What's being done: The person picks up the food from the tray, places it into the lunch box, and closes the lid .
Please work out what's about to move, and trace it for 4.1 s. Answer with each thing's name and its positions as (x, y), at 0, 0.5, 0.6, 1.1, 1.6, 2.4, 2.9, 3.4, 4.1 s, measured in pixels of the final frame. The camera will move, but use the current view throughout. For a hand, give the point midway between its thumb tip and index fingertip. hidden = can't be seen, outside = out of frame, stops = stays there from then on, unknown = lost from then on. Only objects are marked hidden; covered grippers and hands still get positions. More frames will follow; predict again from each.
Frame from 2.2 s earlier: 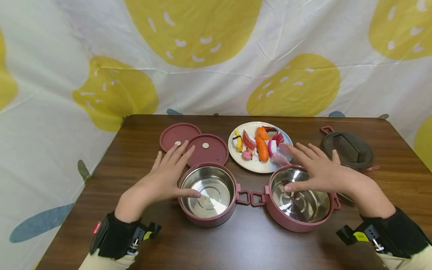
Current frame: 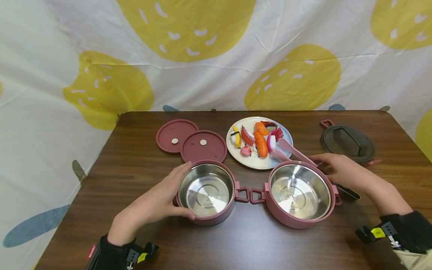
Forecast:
pink-tipped tongs: (307, 160) (306, 160) (306, 160) (307, 156) (303, 151) (300, 150) (298, 145) (279, 148) (232, 167)
purple and white sushi: (271, 143) (271, 143) (271, 143) (271, 143) (271, 143) (271, 139) (271, 133) (252, 132) (210, 161)
right hand: (303, 166) (303, 166) (304, 165) (305, 156) (298, 153) (292, 151) (295, 148) (281, 147) (245, 165)

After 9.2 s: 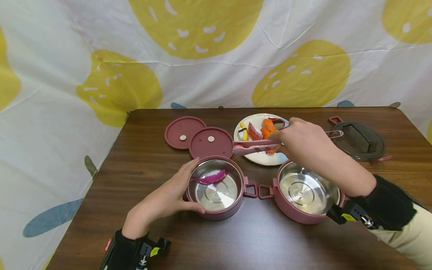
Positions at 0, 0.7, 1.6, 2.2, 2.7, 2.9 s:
pink-tipped tongs: (272, 146) (252, 168) (239, 174) (240, 174) (247, 169) (252, 160)
small round pink food piece: (239, 148) (221, 176) (223, 182) stops
right hand: (265, 148) (250, 169) (246, 165) (245, 168) (250, 168) (253, 161)

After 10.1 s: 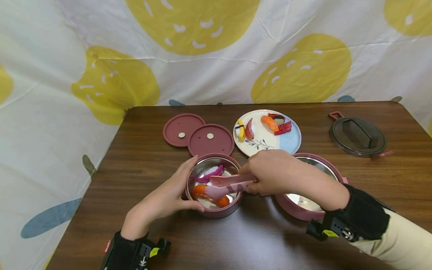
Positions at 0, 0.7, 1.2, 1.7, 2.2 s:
pink-tipped tongs: (243, 183) (249, 179) (257, 170) (265, 159) (277, 150)
right hand: (240, 182) (242, 177) (250, 169) (258, 159) (267, 149)

